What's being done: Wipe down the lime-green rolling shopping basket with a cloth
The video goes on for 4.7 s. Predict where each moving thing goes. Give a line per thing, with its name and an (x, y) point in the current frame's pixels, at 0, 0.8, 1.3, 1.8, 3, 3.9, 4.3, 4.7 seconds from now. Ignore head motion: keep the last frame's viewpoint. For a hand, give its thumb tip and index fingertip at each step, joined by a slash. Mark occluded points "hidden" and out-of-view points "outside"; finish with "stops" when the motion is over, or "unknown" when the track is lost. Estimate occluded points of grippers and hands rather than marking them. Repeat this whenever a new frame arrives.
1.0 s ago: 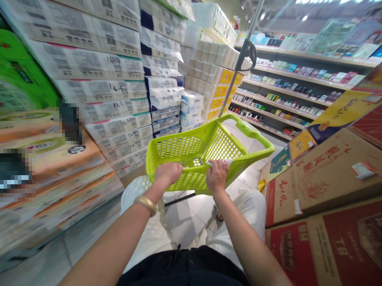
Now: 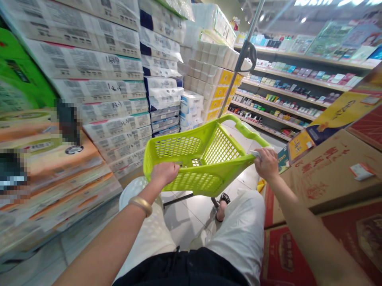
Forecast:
small white cloth: (257, 155) (194, 167) (198, 168) (245, 159) (226, 160) (216, 164) (244, 158) (261, 148)
right hand: (257, 157)/(253, 153) (188, 174)/(185, 167) (201, 173)/(196, 167) (248, 161)/(242, 156) (220, 164)/(217, 160) (219, 168)/(214, 162) (247, 160)/(241, 155) (263, 149)/(258, 146)

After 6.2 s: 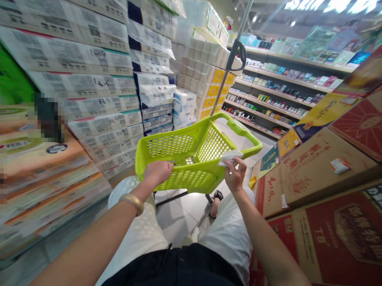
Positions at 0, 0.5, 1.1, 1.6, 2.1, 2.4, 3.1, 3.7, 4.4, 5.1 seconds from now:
small white cloth: (230, 157) (199, 166) (215, 162) (196, 167) (226, 165) (220, 173) (201, 170) (195, 173) (202, 172) (216, 172)
right hand: (228, 167)/(222, 162) (200, 171)/(194, 167) (214, 169)/(209, 164) (198, 173)/(191, 170) (224, 170)/(222, 166) (220, 175)/(218, 171) (204, 173)/(201, 169) (198, 175)/(193, 173) (204, 174)/(200, 171) (216, 174)/(213, 170)

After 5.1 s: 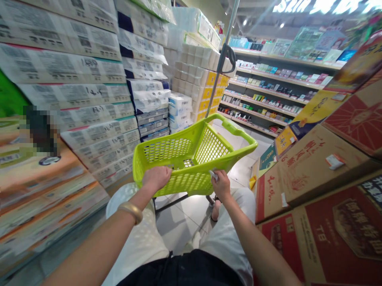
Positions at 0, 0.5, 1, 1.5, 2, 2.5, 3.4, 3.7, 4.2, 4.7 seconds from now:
lime-green rolling shopping basket: (189, 157) (189, 157) (190, 157) (190, 156) (188, 156) (186, 154) (186, 154) (191, 149) (201, 149) (198, 146)
small white cloth: (214, 175) (190, 168) (239, 153) (243, 157) (222, 166) (219, 179) (218, 151) (219, 147) (217, 149) (203, 147)
left hand: (169, 168)/(166, 177) (168, 169)/(166, 177) (168, 167)/(166, 175) (159, 157)/(157, 161) (166, 165)/(169, 154) (205, 189)/(214, 172) (203, 185)/(201, 185) (195, 173)/(194, 177) (180, 156)/(180, 170) (173, 142)/(173, 156)
right hand: (215, 177)/(211, 173) (194, 174)/(188, 168) (240, 155)/(234, 152) (245, 159)/(238, 154) (225, 172)/(218, 163) (226, 183)/(212, 174) (221, 151)/(212, 151) (221, 143)/(214, 148) (220, 145)/(217, 151) (204, 146)/(204, 148)

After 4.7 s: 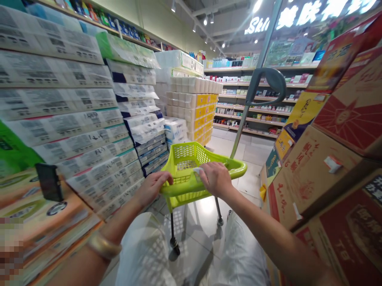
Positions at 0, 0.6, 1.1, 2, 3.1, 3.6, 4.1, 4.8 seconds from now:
lime-green rolling shopping basket: (194, 172) (196, 161) (189, 157) (179, 163) (185, 173) stops
small white cloth: (199, 172) (187, 169) (199, 171) (188, 171) (167, 180) (184, 173) (195, 171) (190, 170)
left hand: (169, 174)/(171, 186) (166, 168)/(173, 176) (166, 168)/(174, 175) (157, 167)/(164, 174) (159, 169)/(163, 176) (159, 170)/(162, 177) stops
right hand: (199, 171)/(201, 172) (169, 190)/(165, 175) (201, 177)/(197, 165) (188, 177)/(186, 166) (167, 182)/(167, 173) (184, 176)/(184, 167) (195, 170)/(194, 163) (190, 171)/(189, 166)

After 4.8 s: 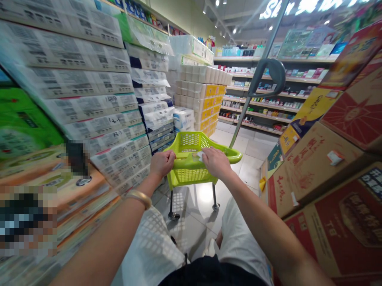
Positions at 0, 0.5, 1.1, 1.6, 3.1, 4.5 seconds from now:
small white cloth: (201, 155) (184, 158) (194, 156) (211, 158) (186, 159) (199, 158)
left hand: (173, 153)/(174, 161) (174, 155)/(174, 164) (179, 156)/(179, 157) (195, 150)/(192, 159) unknown
right hand: (202, 155)/(200, 152) (185, 155)/(187, 158) (196, 155)/(196, 154) (212, 160)/(211, 153) (185, 156)/(186, 155) (200, 160)/(200, 153)

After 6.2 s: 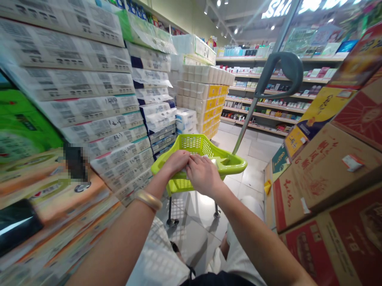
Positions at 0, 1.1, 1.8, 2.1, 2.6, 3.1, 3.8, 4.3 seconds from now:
lime-green rolling shopping basket: hidden (197, 164) (200, 163) (202, 163) (210, 175) (212, 181) (210, 180) (213, 188)
small white cloth: hidden (233, 170) (216, 182) (240, 176) (209, 164) (193, 162) (186, 154) (189, 130)
right hand: (187, 167)/(187, 160) (235, 172)/(232, 164) (221, 184)/(215, 175) (244, 179)/(236, 169) (210, 165)/(207, 155) (191, 162)/(194, 148) (188, 145)/(184, 145) (192, 117)/(186, 120)

